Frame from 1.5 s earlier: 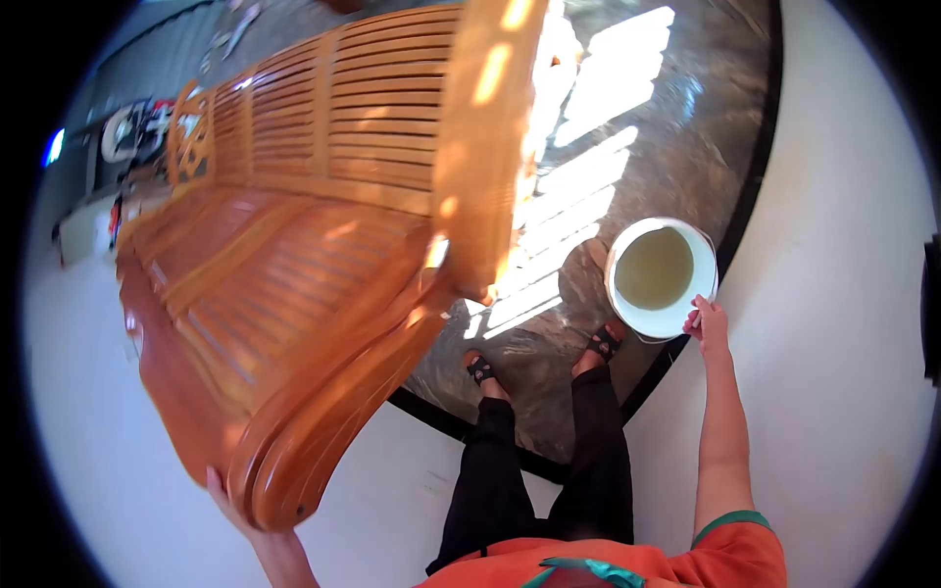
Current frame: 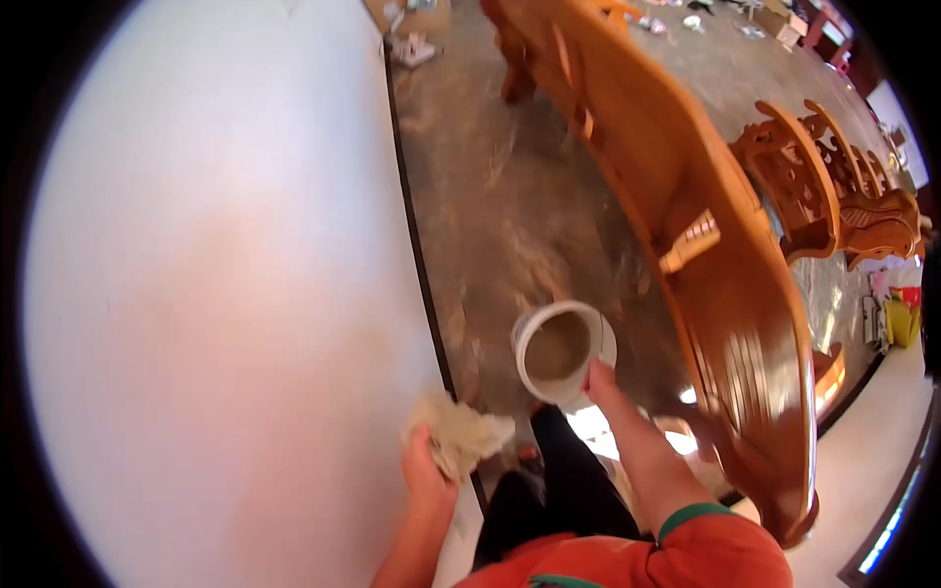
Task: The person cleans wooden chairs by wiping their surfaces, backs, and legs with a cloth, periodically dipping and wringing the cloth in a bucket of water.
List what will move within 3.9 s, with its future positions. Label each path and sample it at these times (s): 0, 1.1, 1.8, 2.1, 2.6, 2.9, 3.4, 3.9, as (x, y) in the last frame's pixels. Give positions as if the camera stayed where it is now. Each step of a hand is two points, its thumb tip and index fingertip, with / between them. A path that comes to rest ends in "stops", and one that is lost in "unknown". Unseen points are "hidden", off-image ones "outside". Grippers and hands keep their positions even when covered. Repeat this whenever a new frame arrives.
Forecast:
white plastic bucket with blue label: (565, 353) (628, 380) (572, 289) (545, 258) (535, 250) stops
cream cleaning cloth: (459, 434) (545, 213) (482, 253) (468, 246) (461, 224) (555, 220) (798, 403) (749, 276)
left hand: (423, 429)/(435, 413) (525, 193)/(532, 202) (455, 239)/(468, 244) (441, 233)/(453, 239) (437, 210)/(450, 215) (521, 202)/(543, 200) (817, 454)/(822, 404) (784, 323)/(762, 277)
right hand: (591, 359)/(588, 368) (653, 367)/(646, 370) (579, 269)/(579, 281) (545, 231)/(548, 244) (520, 236)/(523, 237) (579, 299)/(571, 288) (827, 509)/(826, 495) (825, 523)/(826, 501)

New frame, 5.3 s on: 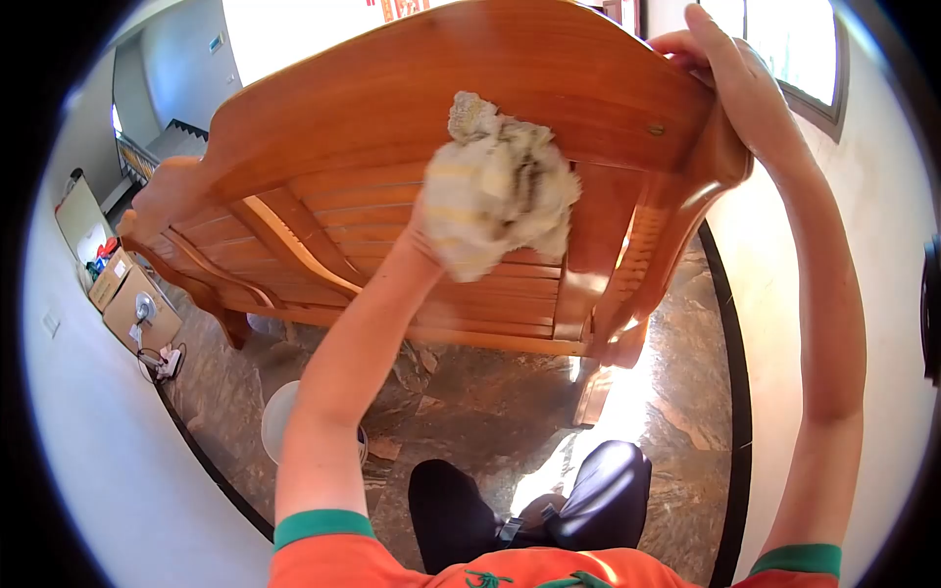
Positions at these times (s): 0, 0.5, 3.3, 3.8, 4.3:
cream cleaning cloth: (500, 187) (388, 206) hidden hidden (566, 350)
left hand: (502, 221)/(512, 193) (449, 194)/(443, 186) unknown

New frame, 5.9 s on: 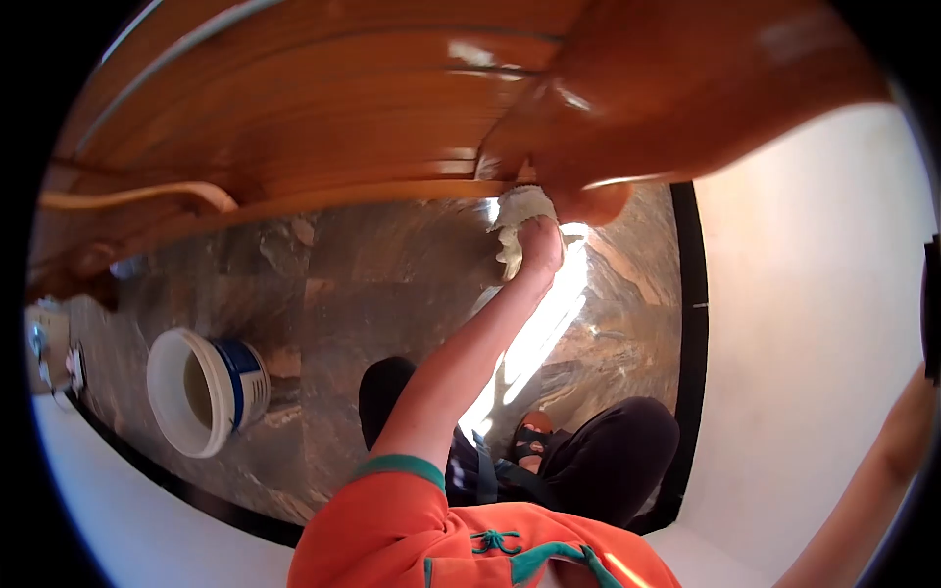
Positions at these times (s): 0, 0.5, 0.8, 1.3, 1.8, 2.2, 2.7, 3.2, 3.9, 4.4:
cream cleaning cloth: (522, 220) (560, 239) (637, 342) (757, 184) (633, 222) (665, 115) (666, 96) hidden (698, 182) (547, 238)
left hand: (539, 215)/(544, 215) (571, 246)/(564, 229) (644, 367)/(646, 340) unknown

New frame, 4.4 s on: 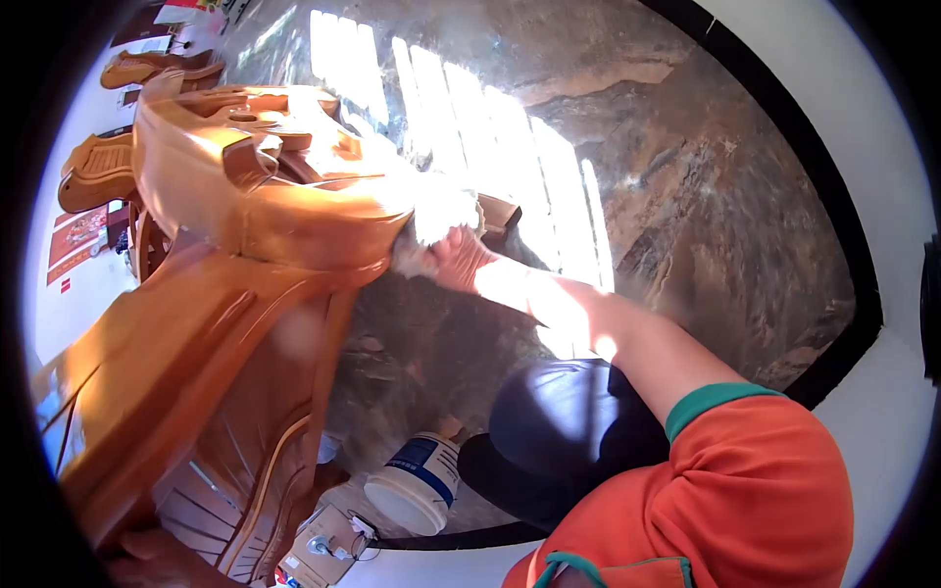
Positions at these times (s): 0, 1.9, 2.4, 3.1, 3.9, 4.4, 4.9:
cream cleaning cloth: (438, 220) hidden (413, 227) (418, 229) (453, 220) (377, 258) (341, 382)

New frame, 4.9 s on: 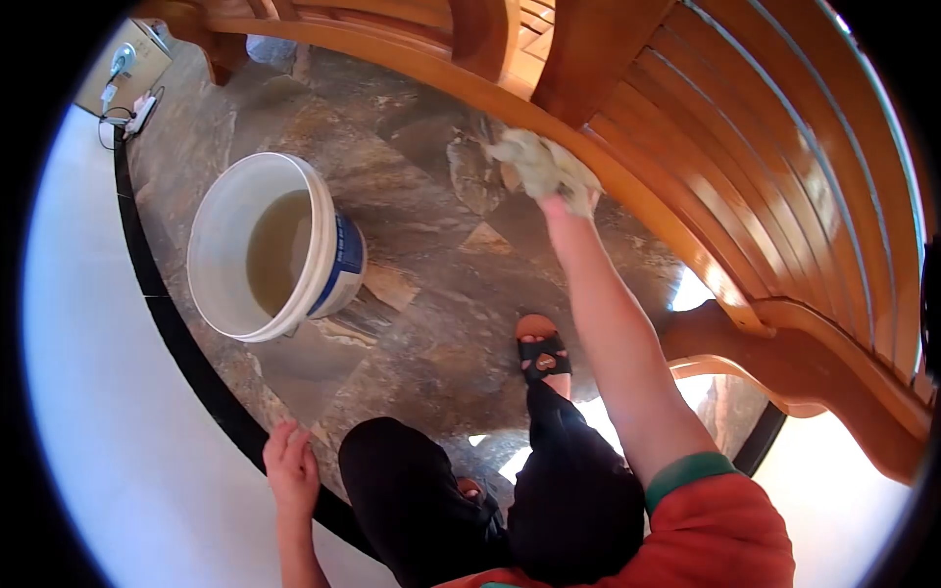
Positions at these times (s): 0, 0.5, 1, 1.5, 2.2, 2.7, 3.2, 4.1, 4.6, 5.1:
cream cleaning cloth: (544, 166) (640, 251) (757, 356) (670, 267) (631, 174) (885, 286) hidden hidden hidden (861, 106)
left hand: (303, 449)/(304, 434) (327, 428)/(330, 414) (365, 411)/(372, 398) (355, 428)/(361, 415) (360, 427)/(366, 413) (318, 451)/(318, 439) (324, 445)/(325, 432) (324, 431)/(325, 418) (270, 471)/(267, 459) (237, 500)/(232, 492)
right hand: (581, 148)/(554, 132) (690, 248)/(675, 225) (787, 347)/(777, 331) (694, 241)/(696, 252) (624, 179)/(614, 141) (872, 316)/(890, 259) unknown

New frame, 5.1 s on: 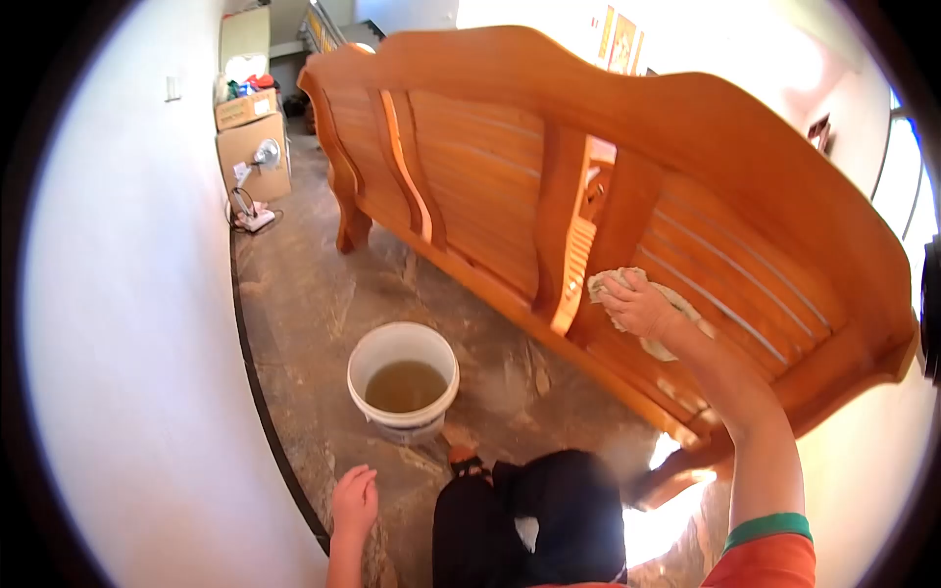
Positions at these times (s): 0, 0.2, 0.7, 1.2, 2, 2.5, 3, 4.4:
cream cleaning cloth: (644, 309) (599, 144) (484, 167) (476, 146) (505, 251) (510, 264) (442, 233) (538, 344)
left hand: (373, 483)/(375, 475) (375, 466)/(378, 456) (299, 461)/(298, 452) (281, 436)/(281, 425) (260, 452)/(258, 442) (259, 451)/(258, 441) (259, 455)/(259, 445) (280, 459)/(278, 448)
right hand: (620, 307)/(604, 292) (583, 144)/(562, 123) (462, 159)/(456, 149) (449, 126)/(441, 118) (507, 251)/(500, 241) (517, 267)/(512, 257) (432, 216)/(424, 207) (544, 355)/(541, 342)

